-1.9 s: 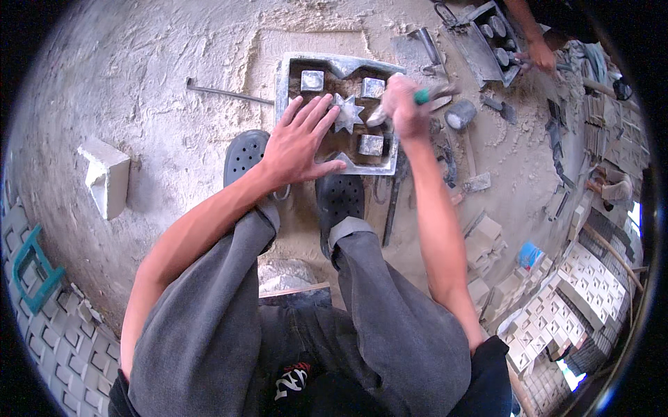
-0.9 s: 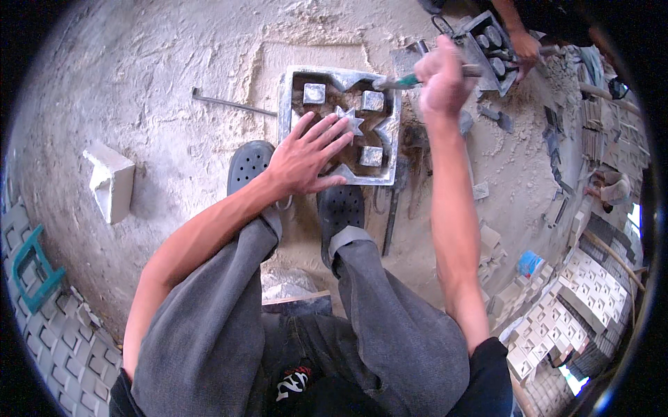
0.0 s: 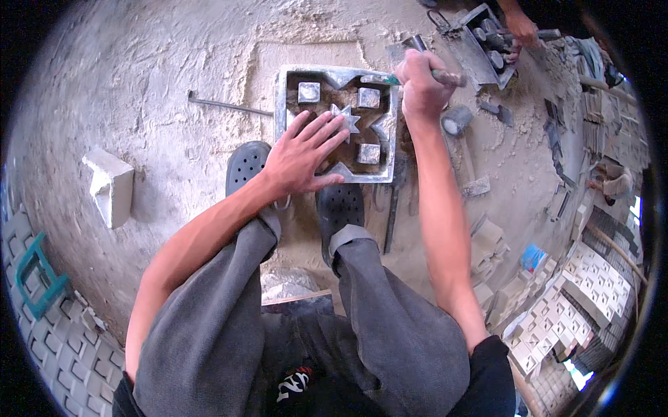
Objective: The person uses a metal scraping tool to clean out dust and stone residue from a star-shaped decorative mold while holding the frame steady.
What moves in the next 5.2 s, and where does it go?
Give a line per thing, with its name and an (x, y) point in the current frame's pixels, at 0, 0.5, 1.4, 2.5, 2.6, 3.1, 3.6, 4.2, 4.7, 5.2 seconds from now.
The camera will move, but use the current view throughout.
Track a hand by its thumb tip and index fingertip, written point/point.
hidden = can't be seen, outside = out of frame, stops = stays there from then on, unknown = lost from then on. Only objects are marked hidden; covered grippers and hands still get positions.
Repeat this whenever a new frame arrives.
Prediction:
metal tool with green grip: (413, 79) (395, 82) (422, 77) (409, 86) (410, 70) (424, 90) (408, 89) (383, 87) (384, 90) (385, 74)
right hand: (405, 56)/(402, 73) (391, 59)/(390, 78) (418, 45)/(419, 66) (397, 62)/(395, 83) (399, 50)/(396, 72) (420, 60)/(406, 81) (407, 64)/(396, 84) (381, 58)/(377, 90) (368, 59)/(368, 86) (366, 58)/(368, 80)

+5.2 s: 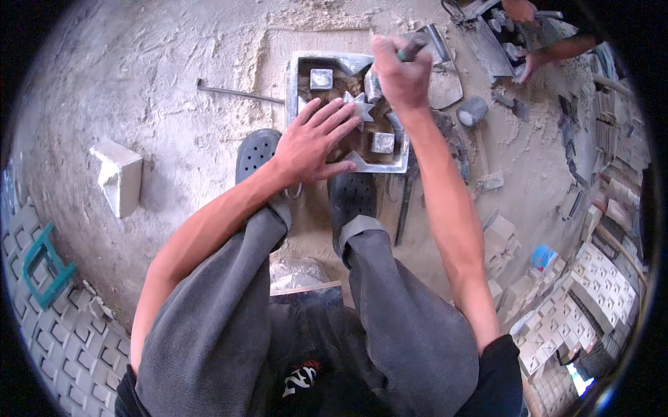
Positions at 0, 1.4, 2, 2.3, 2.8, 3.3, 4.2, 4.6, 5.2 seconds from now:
metal tool with green grip: (397, 63) (429, 105) (429, 106) (429, 106) (418, 88) (483, 123) (494, 139) (470, 133) (420, 104)
right hand: (377, 46)/(380, 68) (433, 70)/(429, 101) (429, 68)/(418, 97) (426, 68)/(421, 100) (419, 60)/(417, 91) (520, 100)/(503, 130) (528, 116)/(514, 145) (498, 102)/(483, 134) (425, 69)/(423, 101)

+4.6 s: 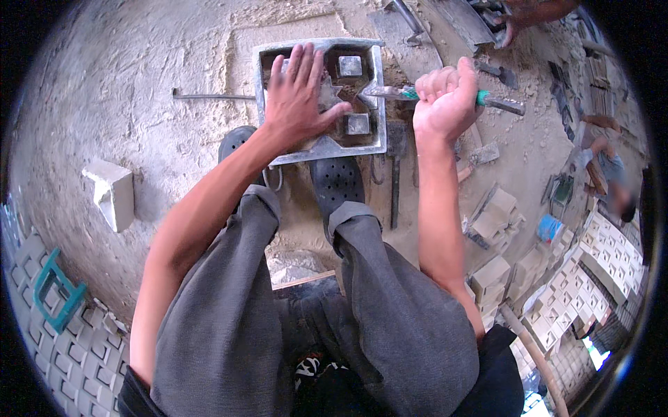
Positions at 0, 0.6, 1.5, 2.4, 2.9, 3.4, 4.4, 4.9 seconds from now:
metal tool with green grip: (444, 97) (384, 75) (398, 79) (398, 80) (387, 79) (393, 83) (384, 93) (385, 82)
left hand: (349, 106)/(321, 52) (326, 122)/(294, 64) stops
right hand: (469, 59)/(458, 96) (382, 37)/(387, 71) (398, 52)/(401, 88) (391, 51)/(395, 83) (370, 56)/(370, 80) (368, 57)/(371, 82) (373, 73)/(371, 94) (374, 59)/(380, 81)

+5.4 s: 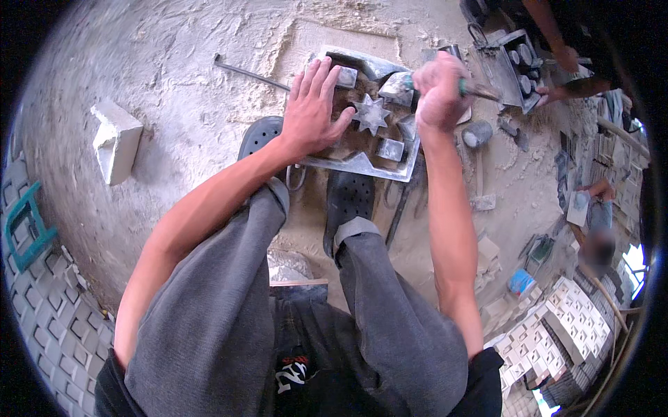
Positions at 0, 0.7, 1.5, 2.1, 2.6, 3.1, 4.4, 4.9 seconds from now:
metal tool with green grip: (438, 88) (421, 89) (423, 87) (421, 87) (427, 81) (424, 80) (445, 94) (438, 89)
right hand: (440, 54)/(438, 81) (436, 59)/(427, 85) (417, 63)/(418, 88) (410, 66)/(406, 84) (423, 53)/(427, 81) (417, 50)/(410, 72) (450, 70)/(448, 98) (423, 69)/(422, 93)

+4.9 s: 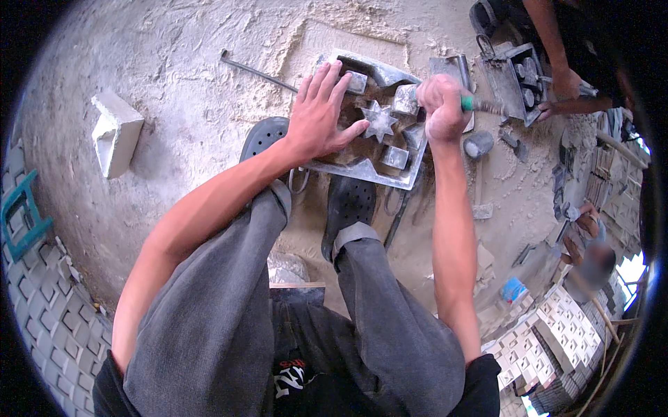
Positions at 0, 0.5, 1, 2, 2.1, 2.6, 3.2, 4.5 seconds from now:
metal tool with green grip: (449, 102) (465, 106) (408, 85) (414, 93) (412, 91) (415, 79) (435, 80) (439, 96)
right hand: (436, 81)/(433, 104) (463, 78)/(457, 107) (405, 53)/(400, 78) (416, 61)/(405, 87) (406, 63)/(399, 89) (407, 52)/(403, 75) (427, 48)/(418, 74) (435, 74)/(421, 91)

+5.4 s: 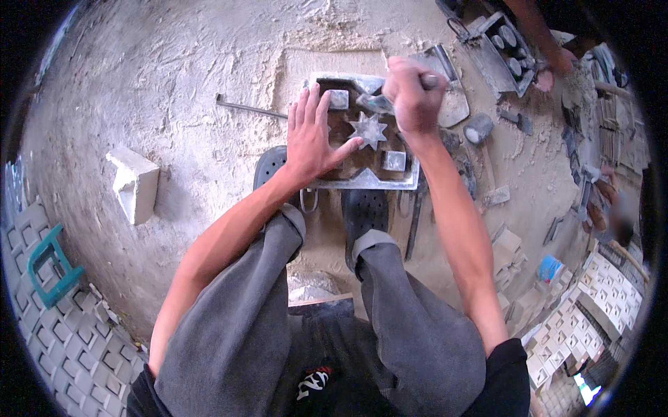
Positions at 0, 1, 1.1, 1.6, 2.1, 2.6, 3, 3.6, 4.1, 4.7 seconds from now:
metal tool with green grip: (401, 93) (395, 93) (403, 88) (408, 95) (390, 96) (391, 90) (392, 99) (390, 108) (370, 109) (368, 111)
right hand: (396, 62)/(392, 86) (398, 59)/(397, 89) (411, 50)/(406, 82) (425, 62)/(425, 96) (400, 66)/(387, 88) (403, 57)/(396, 83) (394, 64)/(393, 91) (380, 87)/(378, 104) (368, 84)/(364, 105) (354, 89)/(362, 111)

